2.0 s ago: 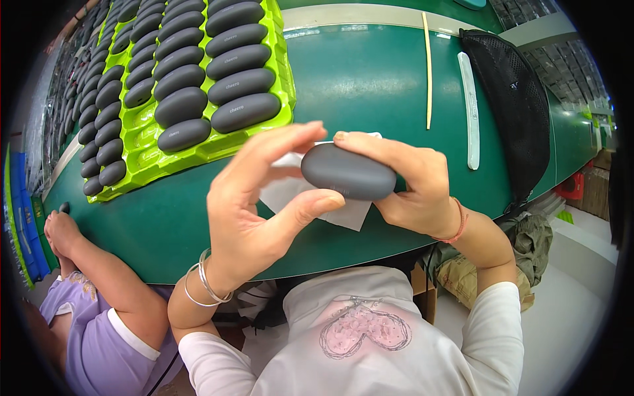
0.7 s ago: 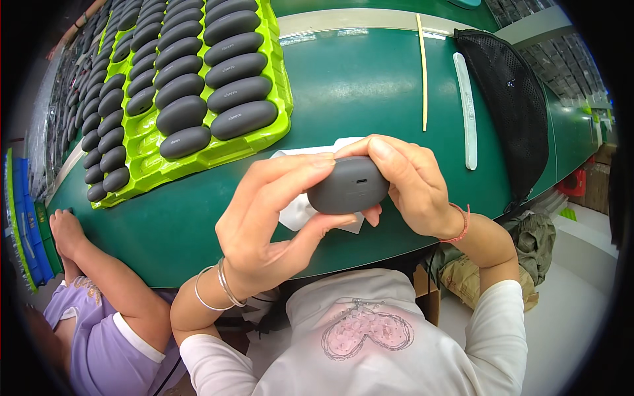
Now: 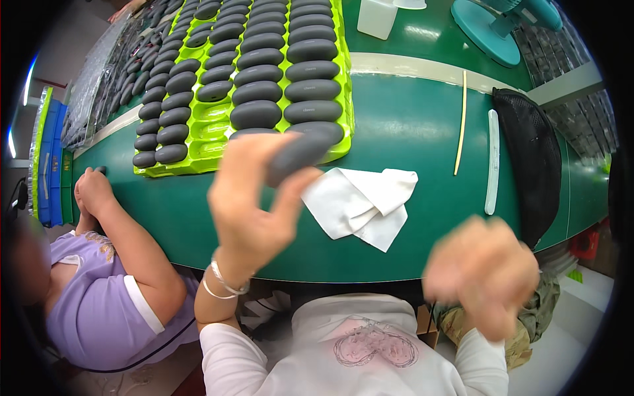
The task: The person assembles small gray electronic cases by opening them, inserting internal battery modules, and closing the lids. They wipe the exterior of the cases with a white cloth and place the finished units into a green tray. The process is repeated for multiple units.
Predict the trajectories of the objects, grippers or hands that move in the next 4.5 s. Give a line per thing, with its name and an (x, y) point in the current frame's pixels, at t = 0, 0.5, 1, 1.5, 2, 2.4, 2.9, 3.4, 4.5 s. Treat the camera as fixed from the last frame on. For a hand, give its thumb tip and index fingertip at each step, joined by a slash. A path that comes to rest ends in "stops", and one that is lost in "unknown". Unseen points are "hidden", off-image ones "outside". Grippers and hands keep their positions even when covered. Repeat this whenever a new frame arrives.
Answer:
gray oval earbud case: (300, 153) (183, 148) (207, 145) stops
gray earbud case with exposed battery: hidden hidden hidden hidden hidden (151, 75) outside (402, 163) (396, 199)
left hand: (311, 176)/(290, 142) (190, 156)/(177, 138) (201, 152)/(203, 130) (203, 156)/(202, 135) (163, 49)/(167, 41) (151, 85)/(146, 76) (280, 22)/(276, 18) (392, 183)/(395, 156) (372, 180)/(379, 152)
right hand: (466, 307)/(472, 293) outside unknown

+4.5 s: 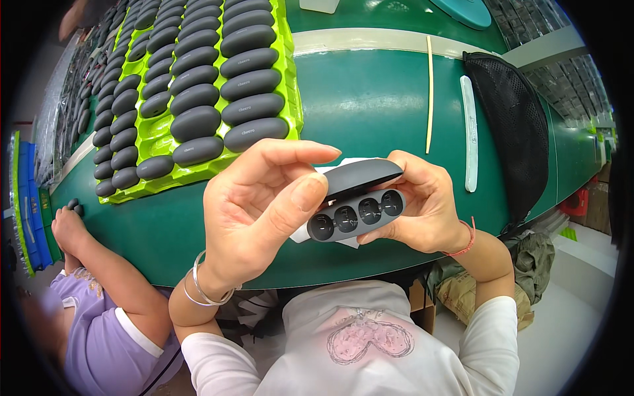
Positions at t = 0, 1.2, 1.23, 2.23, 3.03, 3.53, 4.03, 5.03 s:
gray earbud case with exposed battery: (355, 200) (354, 199) (354, 199) (361, 195) (360, 143) (382, 80) (411, 33) outside
left hand: (317, 187)/(325, 148) (321, 198)/(325, 161) (320, 198)/(325, 161) (316, 154)/(346, 173) (371, 230)/(372, 223) (378, 237)/(374, 230) stops
right hand: (363, 234)/(361, 194) (360, 226)/(361, 189) (360, 226)/(361, 189) (365, 228)/(367, 189) (370, 178)/(373, 154) (399, 108)/(393, 101) (422, 51)/(419, 54) (406, 0)/(403, 4)

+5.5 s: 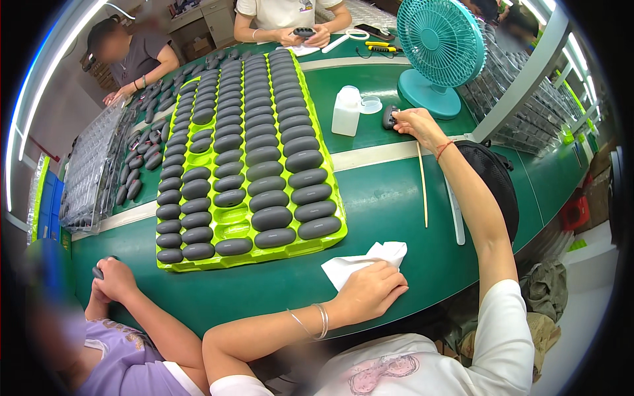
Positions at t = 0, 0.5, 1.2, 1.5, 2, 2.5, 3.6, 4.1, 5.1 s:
gray earbud case with exposed battery: hidden hidden hidden hidden hidden (146, 182) (384, 226) (387, 244) (390, 253)
left hand: (405, 290)/(400, 287) (403, 291)/(400, 287) (327, 216)/(337, 204) (182, 202)/(180, 195) (148, 196)/(153, 185) (143, 187)/(142, 178) (383, 247)/(378, 217) (373, 250)/(366, 225) (378, 259)/(374, 234)
right hand: (393, 112)/(394, 117) (402, 119)/(407, 114) (367, 236)/(364, 233) (366, 238)/(364, 235) (375, 230)/(362, 229) (376, 230)/(361, 228) (389, 237)/(378, 222) (393, 260)/(392, 238) (391, 270)/(394, 246)

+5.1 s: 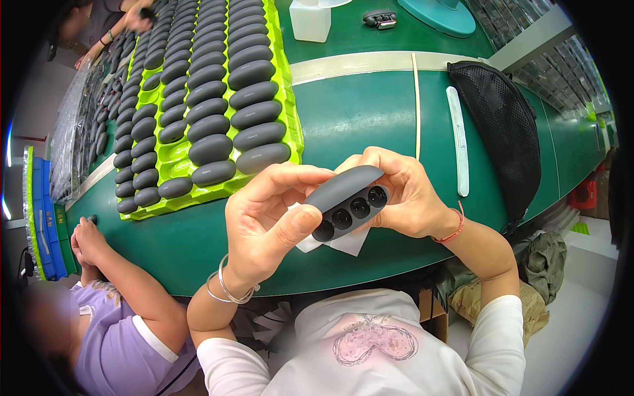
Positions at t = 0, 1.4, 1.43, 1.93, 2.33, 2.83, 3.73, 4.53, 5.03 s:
gray earbud case with exposed battery: (346, 203) (333, 177) (332, 178) (336, 183) (343, 182) (337, 181) (334, 188) (337, 179) (339, 193)
left hand: (315, 215)/(321, 172) (311, 191)/(311, 161) (313, 193)/(311, 162) (322, 205)/(318, 173) (328, 208)/(321, 172) (302, 201)/(298, 168) (299, 193)/(299, 166) (219, 193)/(263, 146) (324, 212)/(314, 178)
right hand: (351, 225)/(356, 191) (346, 206)/(335, 170) (345, 208)/(334, 169) (344, 212)/(334, 178) (343, 207)/(337, 177) (345, 215)/(332, 171) (339, 221)/(331, 181) (340, 210)/(338, 176) (341, 214)/(331, 163)

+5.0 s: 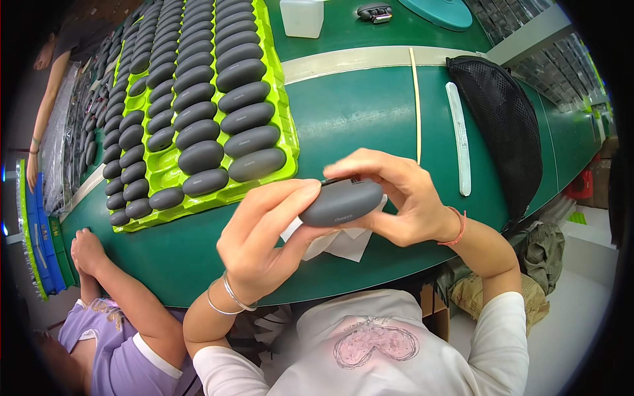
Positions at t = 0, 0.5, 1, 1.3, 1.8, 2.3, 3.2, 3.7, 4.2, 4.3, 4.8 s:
gray earbud case with exposed battery: (342, 201) (344, 200) (344, 199) (332, 189) (340, 187) (344, 191) (358, 201) (357, 201) (330, 194) (320, 194) (322, 189)
left hand: (326, 220)/(315, 187) (316, 212)/(320, 199) (330, 213)/(326, 187) (331, 208)/(322, 178) (343, 210)/(335, 177) (354, 210)/(343, 176) (363, 218)/(357, 191) (362, 218)/(354, 190) (338, 217)/(323, 183) (330, 215)/(310, 178) (287, 199)/(298, 171)
right hand: (344, 223)/(333, 170) (366, 205)/(334, 157) (344, 214)/(337, 180) (340, 206)/(337, 174) (345, 205)/(347, 180) (362, 164)/(363, 149) (400, 28)/(401, 25) (378, 31)/(379, 10) (362, 141)/(349, 135) (345, 189)/(330, 171) (344, 211)/(326, 188)

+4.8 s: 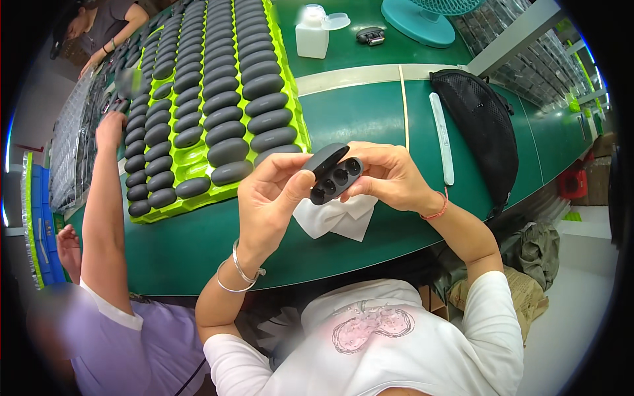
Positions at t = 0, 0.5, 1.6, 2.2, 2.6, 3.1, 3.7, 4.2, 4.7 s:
gray earbud case with exposed battery: (331, 172) (336, 194) (332, 168) (338, 178) (344, 185) (328, 166) (331, 168) (333, 170) (331, 181)
left hand: (305, 177)/(311, 159) (311, 207)/(317, 170) (317, 179)/(316, 160) (319, 196)/(323, 187) (318, 216)/(322, 214) (322, 191)/(301, 159) (326, 189)/(314, 151) (329, 191)/(318, 154) (317, 188)/(313, 164)
right hand: (347, 190)/(333, 172) (349, 211)/(333, 186) (363, 155)/(339, 150) (350, 188)/(340, 156) (355, 205)/(342, 164) (360, 168)/(336, 149) (358, 162)/(349, 170) (356, 164)/(355, 173) (357, 171)/(339, 150)

